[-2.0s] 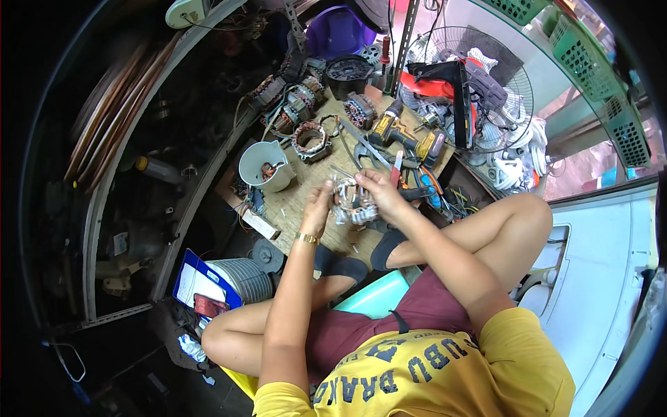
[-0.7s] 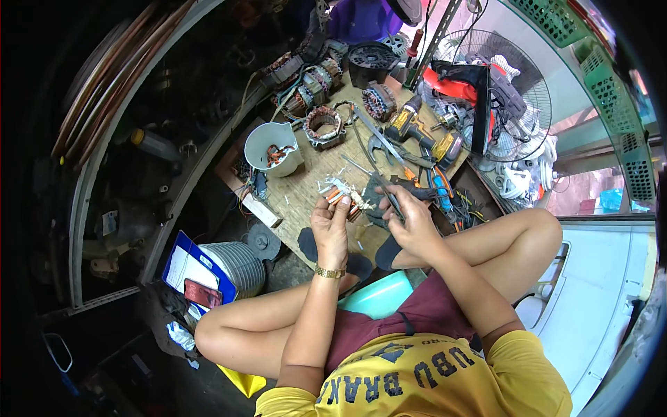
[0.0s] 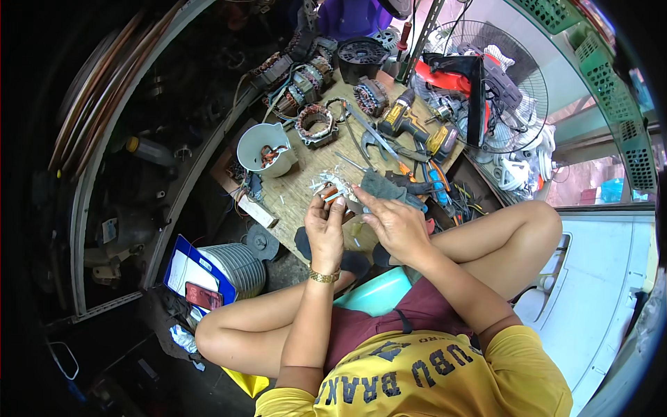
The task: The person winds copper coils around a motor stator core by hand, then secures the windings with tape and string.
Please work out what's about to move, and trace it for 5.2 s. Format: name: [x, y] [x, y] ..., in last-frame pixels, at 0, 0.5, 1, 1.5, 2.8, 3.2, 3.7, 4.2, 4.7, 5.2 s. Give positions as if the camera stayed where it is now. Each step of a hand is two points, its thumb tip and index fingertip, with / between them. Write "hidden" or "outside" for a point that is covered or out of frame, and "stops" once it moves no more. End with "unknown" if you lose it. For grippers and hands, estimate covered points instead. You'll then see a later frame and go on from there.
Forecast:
red-handled utility knife: [360, 203] [358, 201] [361, 186] [364, 172] [354, 199] [355, 201] [358, 197] [358, 199] [354, 204] [350, 198]
left hand: [339, 199]/[337, 190] [341, 200]/[338, 191] [331, 197]/[324, 190] [334, 195]/[334, 187] [336, 197]/[326, 190] [332, 197]/[329, 192] [327, 197]/[324, 189] [342, 202]/[328, 187] [344, 203]/[321, 187] [344, 205]/[322, 193]
right hand: [365, 219]/[356, 188] [354, 211]/[352, 190] [351, 190]/[346, 184] [350, 186]/[349, 184] [350, 205]/[353, 187] [354, 209]/[355, 195] [349, 201]/[348, 196] [355, 203]/[361, 190] [357, 214]/[350, 183] [351, 206]/[347, 188]

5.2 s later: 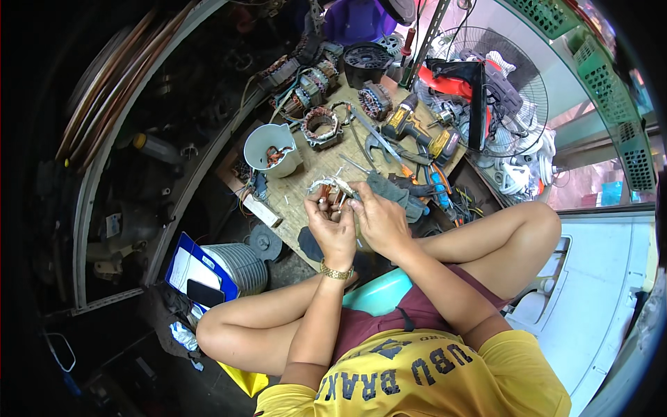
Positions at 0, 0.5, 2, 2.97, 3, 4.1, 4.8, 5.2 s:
copper winding bundle with white insulation: [330, 194] [342, 193] [337, 201] [340, 213] [343, 211] [334, 191] [321, 189] [325, 190]
red-handled utility knife: [355, 196] [371, 195] [408, 189] [406, 187] [406, 187] [406, 187] [397, 172] [401, 160]
white binding string scrap: hidden hidden [367, 164] [370, 178] [370, 178] hidden hidden hidden
left hand: [349, 204]/[328, 191] [352, 203]/[338, 188] [320, 197]/[318, 190] [348, 218]/[335, 201] [349, 219]/[338, 203] [346, 199]/[320, 177] [298, 195]/[314, 186] [318, 193]/[322, 179]
right hand: [355, 204]/[352, 187] [359, 203]/[365, 191] [394, 144]/[394, 156] [355, 205]/[350, 196] [356, 208]/[351, 199] [352, 193]/[350, 193] [395, 178]/[402, 166] [398, 169]/[404, 162]

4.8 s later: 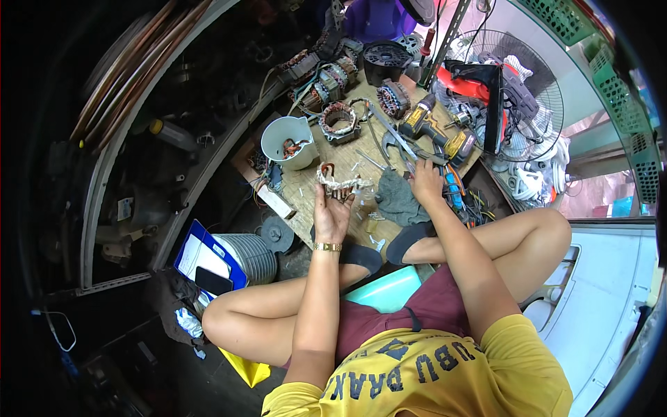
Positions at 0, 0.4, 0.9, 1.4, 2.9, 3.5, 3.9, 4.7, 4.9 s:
red-handled utility knife: [413, 170] [418, 158] [375, 191] [371, 194] [362, 197] [357, 195] [370, 202] [367, 193] [368, 193]
white binding string length: hidden hidden hidden hidden hidden hidden [357, 190] [365, 192] [368, 201]
left hand: [314, 186]/[330, 179] [335, 185]/[339, 172] [350, 190]/[351, 179] [353, 192]/[350, 177] [332, 187]/[335, 174] [330, 190]/[331, 177] [320, 186]/[322, 173] [353, 194]/[344, 176] [355, 195]/[345, 176]
right hand: [411, 176]/[419, 164] [415, 167]/[420, 160] [375, 203]/[373, 175] [370, 204]/[365, 180] [367, 208]/[359, 184] [360, 205]/[356, 188] [365, 189]/[355, 183] [377, 192]/[363, 186] [376, 193]/[361, 191]

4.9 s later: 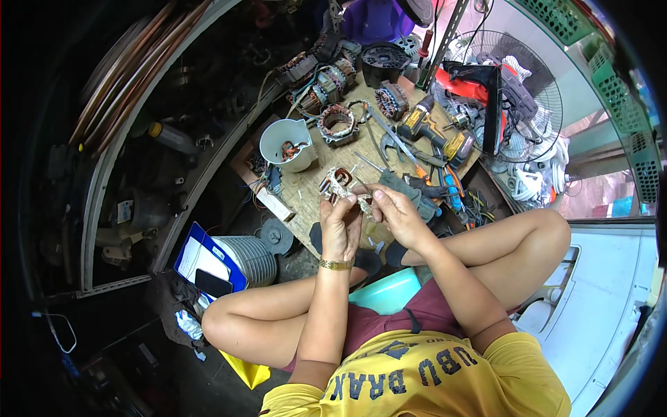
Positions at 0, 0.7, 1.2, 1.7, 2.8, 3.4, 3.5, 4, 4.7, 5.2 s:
left hand: [351, 198]/[341, 180] [351, 197]/[344, 177] [346, 198]/[346, 178] [353, 201]/[338, 179] [338, 192]/[343, 186] [337, 193]/[341, 185] [337, 192]/[340, 184] [347, 195]/[352, 186] [335, 191]/[331, 175] [343, 195]/[337, 176]
right hand: [372, 196]/[358, 194] [375, 197]/[366, 189] [376, 206]/[367, 186] [370, 210]/[367, 191] [368, 194]/[359, 192] [366, 207]/[361, 190] [364, 204]/[361, 188] [369, 204]/[368, 189] [366, 199]/[358, 173] [359, 207]/[350, 185]

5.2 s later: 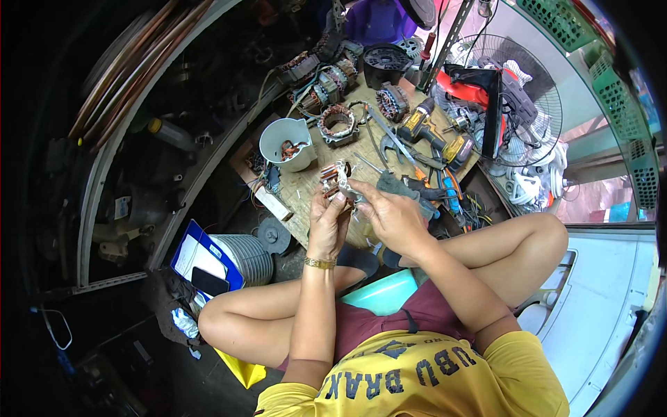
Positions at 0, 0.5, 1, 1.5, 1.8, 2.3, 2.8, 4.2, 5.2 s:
copper winding bundle with white insulation: [336, 181] [331, 185] [333, 186] [332, 184] [335, 179] [336, 190] [342, 188] [340, 202] [350, 205]
red-handled utility knife: [354, 196] [350, 199] [362, 208] [395, 237] [400, 217] [407, 183] stops
left hand: [342, 196]/[337, 177] [341, 194]/[336, 180] [341, 196]/[333, 182] [324, 193]/[327, 184] [330, 182]/[331, 175] [337, 187]/[333, 182] [329, 190]/[330, 184] [313, 198]/[323, 201] [335, 200]/[343, 208]
right hand: [359, 208]/[350, 186] [355, 204]/[351, 187] [357, 193]/[352, 191] [362, 184]/[355, 180] [378, 174]/[385, 158] [359, 184]/[357, 180] [369, 185]/[372, 189] [382, 189]/[386, 180] [354, 194]/[356, 193]

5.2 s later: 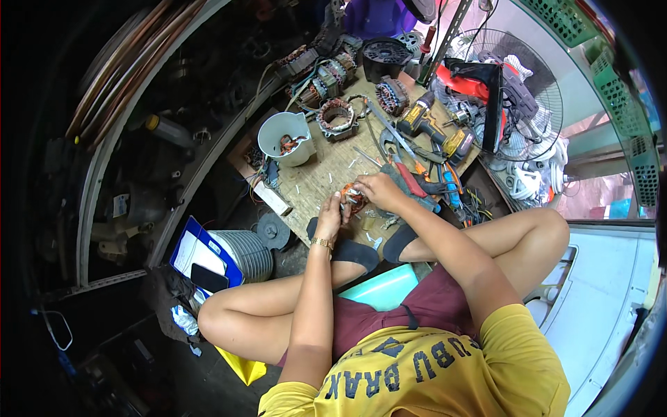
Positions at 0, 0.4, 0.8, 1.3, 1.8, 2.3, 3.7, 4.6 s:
left hand: [337, 193]/[345, 201] [344, 195]/[346, 198] [346, 193]/[349, 197] [347, 188]/[348, 188] [353, 186]/[353, 188] [346, 188]/[348, 184] [355, 188]/[358, 200] [359, 189]/[364, 202]
right hand: [356, 188]/[358, 187] [354, 195]/[356, 190] [361, 193]/[361, 186] [355, 186]/[358, 191] [365, 183]/[367, 182] [368, 185]/[343, 173] [364, 185]/[362, 180] [367, 188]/[363, 184]

